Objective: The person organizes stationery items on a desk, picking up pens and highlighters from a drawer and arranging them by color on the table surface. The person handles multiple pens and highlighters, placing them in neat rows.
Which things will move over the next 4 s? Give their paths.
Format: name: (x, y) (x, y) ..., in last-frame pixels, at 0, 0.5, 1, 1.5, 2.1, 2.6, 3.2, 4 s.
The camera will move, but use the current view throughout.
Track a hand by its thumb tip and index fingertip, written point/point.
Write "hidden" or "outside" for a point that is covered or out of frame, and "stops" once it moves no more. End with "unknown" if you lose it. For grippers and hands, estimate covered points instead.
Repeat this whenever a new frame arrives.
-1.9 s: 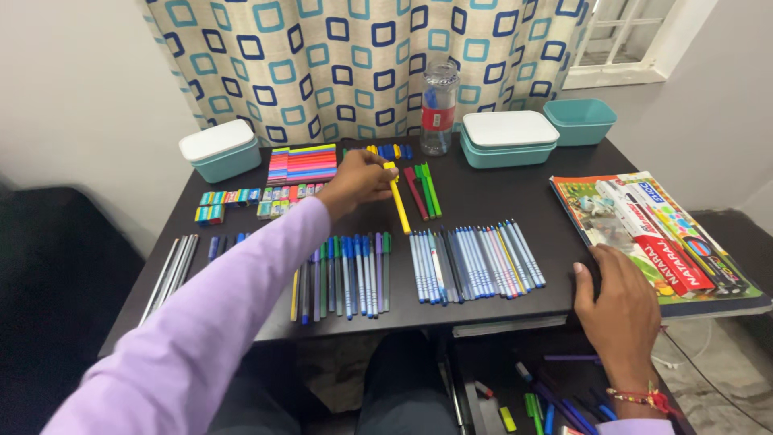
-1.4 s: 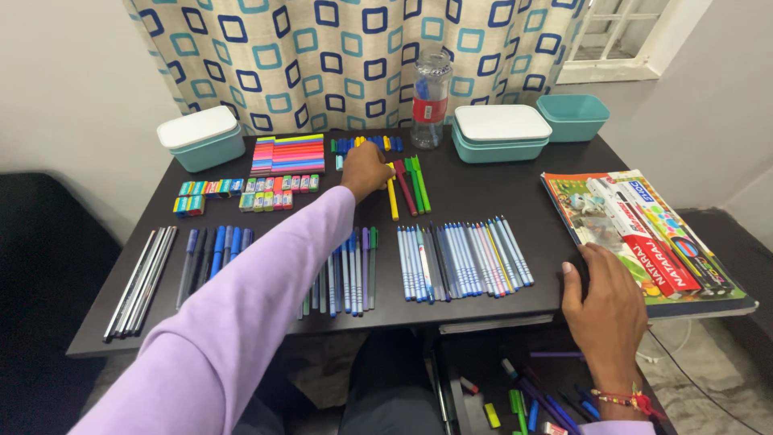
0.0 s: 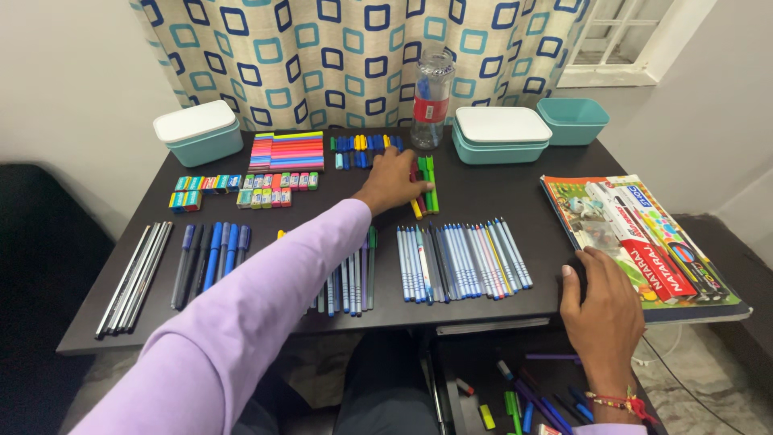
yellow pen: (413, 202) (403, 197) (402, 201) (402, 213) (404, 217) (404, 210) (405, 216) (409, 191)
lime green pen: (432, 184) (440, 185) (440, 185) (440, 185) (440, 185) (440, 185) (449, 187) (457, 191)
left hand: (429, 187)/(412, 163) (417, 188)/(409, 170) (419, 189)/(412, 171) (429, 193)/(429, 178) (442, 199)/(428, 177) (438, 192)/(428, 163) (452, 198)/(451, 174) (416, 177)/(416, 155)

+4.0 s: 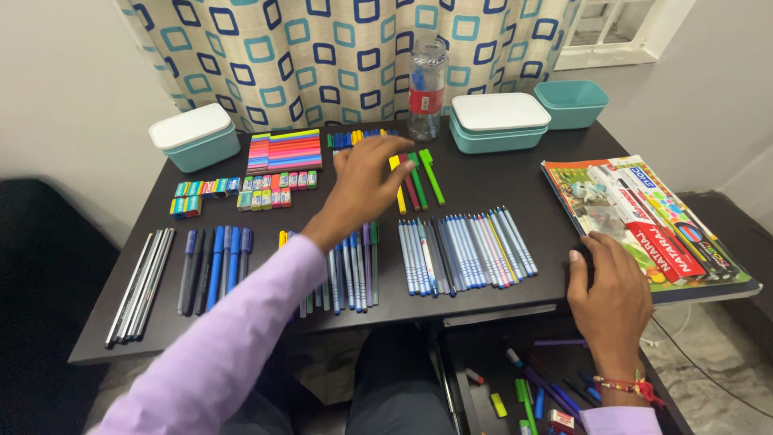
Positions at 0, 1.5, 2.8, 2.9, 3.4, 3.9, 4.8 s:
lime green pen: (432, 176) (432, 176) (432, 176) (432, 176) (432, 176) (432, 176) (460, 181)
bright green pen: hidden (525, 392) (562, 343) (559, 340) (476, 227) (442, 190) (444, 178)
left hand: (411, 170)/(410, 148) (513, 380)/(518, 368) (557, 361)/(556, 341) (555, 355)/(554, 335) (480, 229)/(467, 209) (460, 168)/(450, 154) (463, 188)/(452, 174)
right hand: (576, 254)/(585, 238) (519, 400)/(539, 395) (580, 346)/(576, 331) (582, 339)/(578, 325) (625, 228)/(627, 229) (603, 226)/(608, 223) (605, 227)/(608, 224)

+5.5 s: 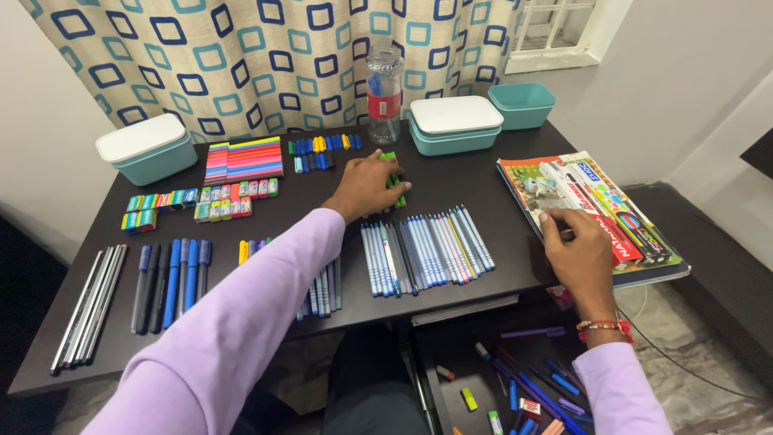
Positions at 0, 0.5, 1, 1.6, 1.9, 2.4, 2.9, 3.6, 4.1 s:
left hand: (406, 188)/(399, 173) (410, 187)/(402, 163) (453, 259)/(452, 220) (410, 299)/(413, 271) (461, 354)/(467, 342) (474, 373)/(475, 367) (470, 373)/(470, 370) stops
right hand: (543, 217)/(549, 213) (541, 218)/(547, 215) (543, 218)/(550, 215) (540, 242)/(545, 234) (544, 325)/(545, 315) (538, 387)/(540, 376) (528, 394)/(532, 385) (520, 393)/(523, 385) (523, 376)/(526, 371)

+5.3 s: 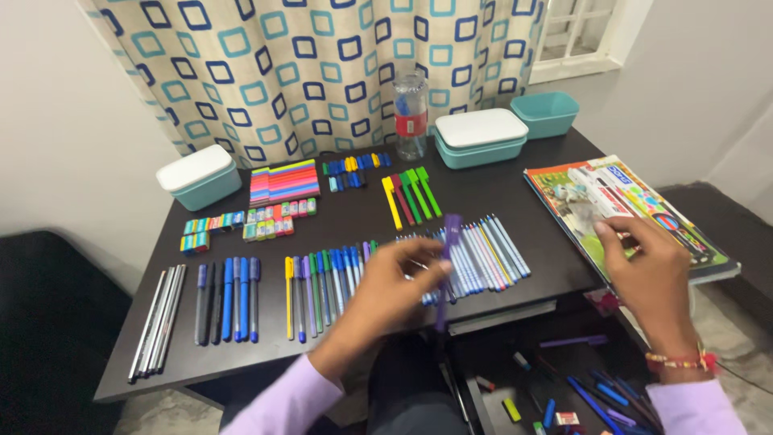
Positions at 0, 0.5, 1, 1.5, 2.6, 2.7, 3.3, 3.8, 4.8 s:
purple pen: (446, 272) (376, 202) (384, 199) (394, 198) (409, 193) stops
royal blue pen: (594, 406) (594, 406) (594, 406) (594, 406) (594, 406) (594, 406) (594, 406) (594, 406) (563, 380)
left hand: (446, 265)/(444, 249) (375, 194)/(369, 200) (382, 190)/(375, 197) (393, 188)/(386, 195) (406, 182)/(398, 187) (410, 187)/(403, 189) (483, 324)/(486, 308) (519, 359)/(523, 348) (515, 374)/(518, 363)
right hand: (600, 227)/(605, 224) (570, 208)/(575, 204) (573, 208)/(577, 205) (572, 207)/(577, 206) (580, 202)/(585, 201) (587, 199)/(590, 199) (569, 291)/(566, 284) (620, 371)/(617, 368) (569, 393)/(575, 389)

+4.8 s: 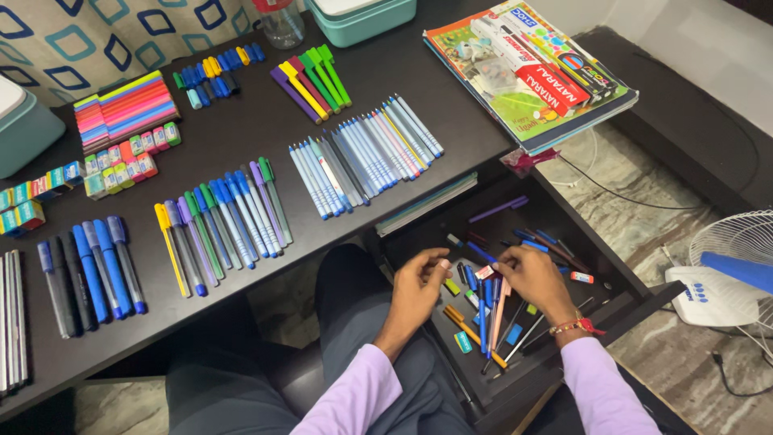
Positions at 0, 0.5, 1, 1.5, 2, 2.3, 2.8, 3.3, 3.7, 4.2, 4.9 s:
royal blue pen: (488, 257) (518, 229) (509, 219) (445, 200) (266, 112) (269, 106) (277, 110) stops
left hand: (446, 264)/(447, 252) (443, 262)/(444, 250) (464, 244)/(456, 210) (430, 190)/(428, 182) (252, 76)/(253, 85) (260, 80)/(255, 97) (279, 77)/(246, 81) (286, 84)/(258, 74) (288, 83)/(260, 73) (304, 76)/(277, 52) (406, 224)/(405, 199)
right hand: (497, 264)/(502, 260) (517, 235)/(518, 230) (514, 222)/(511, 213) (517, 190)/(490, 187) (499, 57)/(500, 57) (476, 71)/(481, 65) (474, 65)/(480, 63) (475, 65)/(481, 63) (475, 66)/(480, 64) (484, 59)/(488, 62) (499, 180)/(502, 176)

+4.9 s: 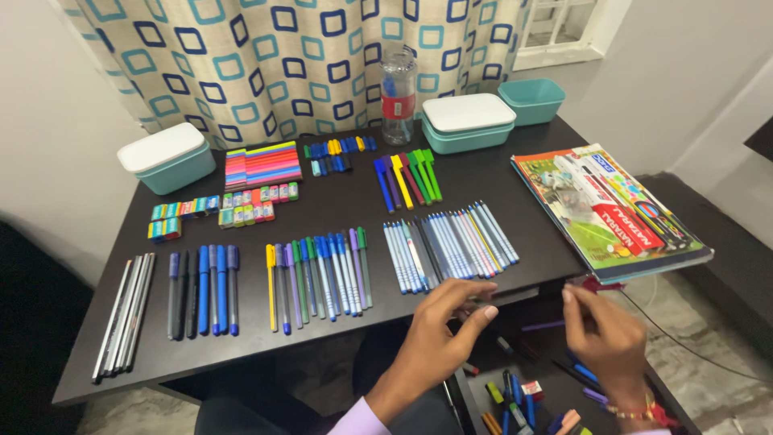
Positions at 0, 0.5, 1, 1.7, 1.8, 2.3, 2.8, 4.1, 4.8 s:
metallic brown pen: hidden hidden hidden (596, 354) (598, 347) (602, 360) (561, 361) (506, 267) (372, 191)
left hand: (492, 310)/(493, 288) (523, 350)/(525, 335) (510, 351)/(509, 340) (507, 354)/(506, 345) (507, 355)/(505, 346) (515, 356)/(516, 346) (543, 321)/(544, 307) (483, 225)/(481, 209) (363, 159)/(358, 160)
right hand: (572, 291)/(575, 289) (622, 353)/(622, 357) (642, 363)/(643, 361) (597, 367)/(604, 362) (593, 356)/(602, 350) (590, 369)/(607, 365) (557, 381)/(571, 361) (553, 203)/(555, 195) (551, 206)/(557, 204)

